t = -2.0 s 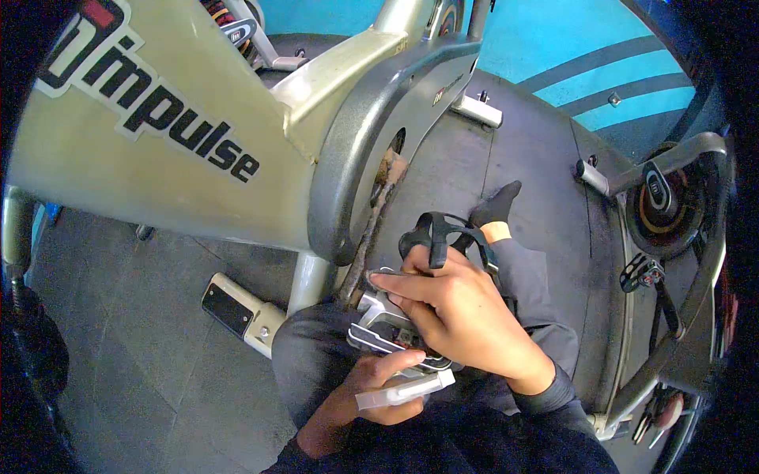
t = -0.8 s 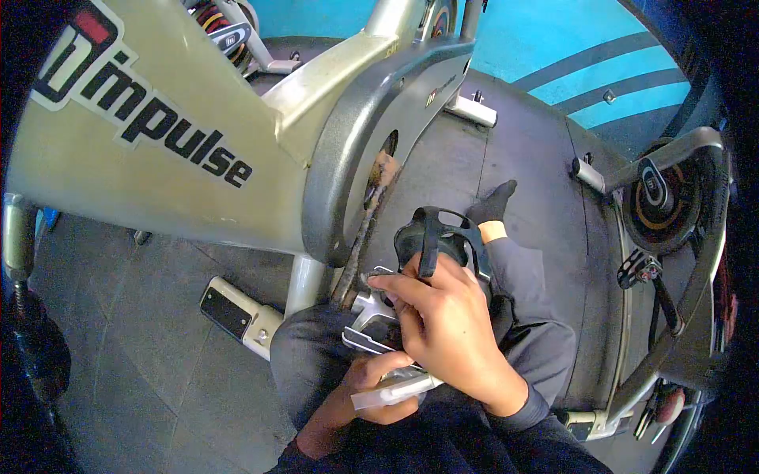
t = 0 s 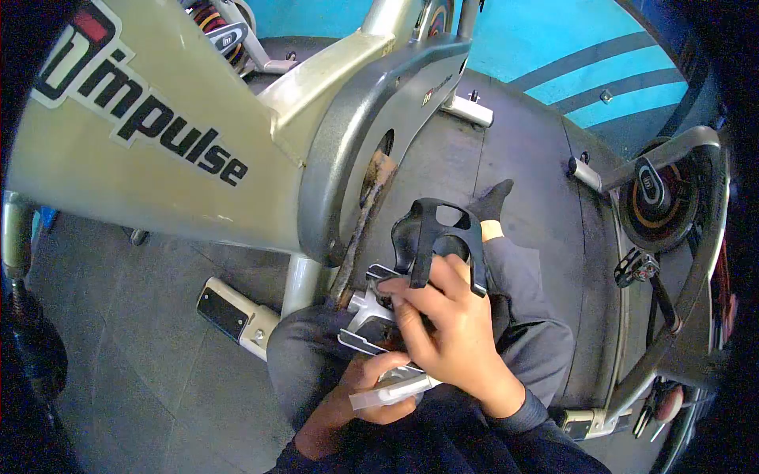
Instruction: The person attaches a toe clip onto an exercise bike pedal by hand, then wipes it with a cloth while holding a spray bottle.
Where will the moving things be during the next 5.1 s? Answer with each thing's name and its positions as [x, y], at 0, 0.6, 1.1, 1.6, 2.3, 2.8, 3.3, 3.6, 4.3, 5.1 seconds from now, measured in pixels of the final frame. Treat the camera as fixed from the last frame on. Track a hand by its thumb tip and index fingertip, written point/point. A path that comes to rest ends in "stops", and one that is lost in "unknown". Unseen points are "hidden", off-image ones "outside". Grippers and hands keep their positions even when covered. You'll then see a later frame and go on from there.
clear spray bottle with white trigger: [391, 395] [390, 390] [390, 389] [391, 385] [411, 401] [416, 403] outside outside [346, 449] [352, 401]
dark grey cloth: hidden hidden hidden hidden [534, 379] [524, 409] [519, 469] [465, 451] [571, 389] [571, 377]
metal bike pedal with black toe clip: [397, 309] [381, 307] [382, 314] [399, 338] [444, 358] [481, 439] [459, 452] [459, 452] [473, 431] [434, 385]
left hand: [416, 401]/[407, 362] [418, 399]/[409, 355] [416, 396]/[406, 351] [407, 387]/[399, 345] [413, 383]/[401, 340] [426, 384]/[424, 331] [439, 472]/[479, 445] outside/[472, 462] [367, 429]/[365, 361] [376, 379]/[376, 314]
right hand: [403, 308]/[401, 295] [405, 310]/[397, 291] [382, 313]/[396, 306] [445, 317]/[432, 317] [562, 356]/[562, 346] [546, 386]/[547, 375] [510, 459]/[532, 430] [469, 466]/[462, 431] [629, 397]/[607, 356] [608, 399]/[602, 372]

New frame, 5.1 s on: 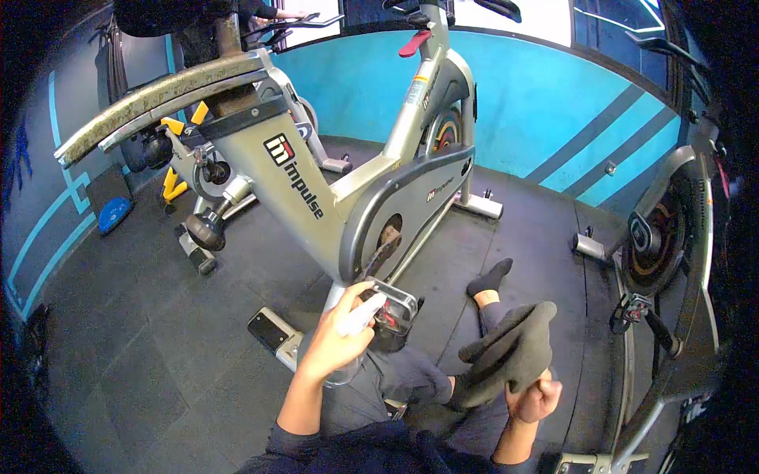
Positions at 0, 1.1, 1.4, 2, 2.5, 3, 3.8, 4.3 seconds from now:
clear spray bottle with white trigger: [349, 341] [339, 336] [341, 331] [335, 317] [338, 318] stops
dark grey cloth: [508, 353] [383, 319] [397, 299] [379, 282] [376, 294] [383, 301] [388, 308] [380, 302]
metal bike pedal with black toe clip: [390, 314] hidden hidden hidden hidden hidden [367, 287] hidden
left hand: [366, 329]/[369, 287] [353, 328]/[355, 292] [357, 336]/[372, 318] [350, 318]/[350, 282] [348, 308]/[356, 282] [357, 304]/[362, 280] stops
right hand: [556, 380]/[534, 347] [389, 289]/[392, 287] [389, 315]/[390, 297] [376, 304]/[377, 297] [382, 307]/[386, 294] [393, 308]/[396, 297] [396, 317]/[400, 305] [386, 309]/[389, 300]

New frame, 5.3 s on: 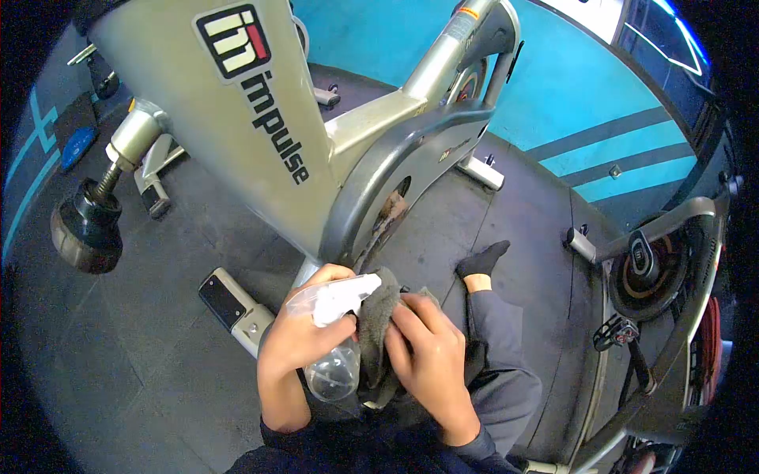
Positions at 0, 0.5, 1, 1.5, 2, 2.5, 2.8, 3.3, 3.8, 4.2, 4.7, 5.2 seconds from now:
dark grey cloth: [379, 326] [385, 329] [397, 333] [400, 335] [402, 336] [396, 333] [381, 329] [393, 334] [405, 338] [402, 336] [391, 332] [382, 326]
right hand: [387, 327]/[392, 310] [399, 331]/[404, 317] [410, 344]/[417, 322] [413, 342]/[423, 326] [412, 346]/[421, 330] [406, 341]/[415, 326] [390, 325]/[397, 312] [405, 337]/[413, 322] [417, 342]/[424, 327] [413, 345]/[421, 328] [406, 337]/[413, 323] [395, 328]/[399, 313]

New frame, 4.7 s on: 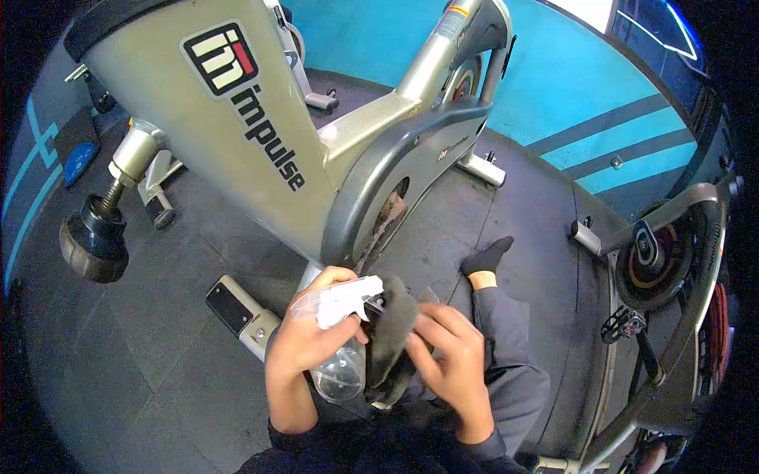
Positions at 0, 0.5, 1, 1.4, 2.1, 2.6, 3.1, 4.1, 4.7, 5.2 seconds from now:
dark grey cloth: [391, 332] [382, 326] [380, 320] [393, 330] [413, 334] [374, 312] [414, 338] [356, 303] [353, 295] [381, 314]
metal bike pedal with black toe clip: [374, 310] [375, 311] [376, 312] [377, 312] [383, 321] [380, 319] [377, 318] hidden hidden [358, 305]
left hand: [357, 319]/[359, 286] [355, 316]/[358, 285] [355, 315]/[358, 283] [356, 320]/[360, 284] [353, 321]/[360, 283] [341, 326]/[347, 266] [332, 320]/[348, 276] [331, 311]/[341, 274] [332, 313]/[341, 272] [336, 313]/[347, 275]
right hand: [406, 337]/[413, 322] [395, 328]/[398, 313] [391, 327]/[396, 308] [408, 332]/[412, 318] [426, 344]/[430, 330] [383, 331]/[388, 319] [427, 346]/[429, 330] [364, 311]/[371, 300] [359, 315]/[363, 298] [390, 336]/[393, 316]

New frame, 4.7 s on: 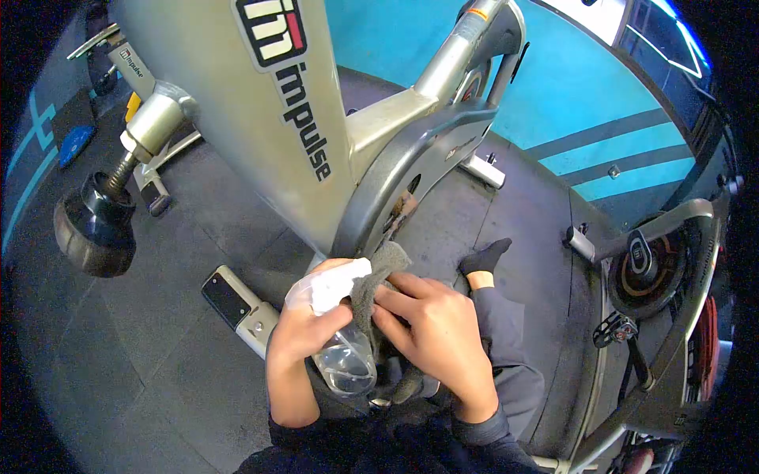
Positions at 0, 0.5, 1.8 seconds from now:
dark grey cloth: [372, 292] [398, 311] [376, 304]
right hand: [378, 311]/[382, 294] [407, 333]/[411, 313] [383, 320]/[386, 300]

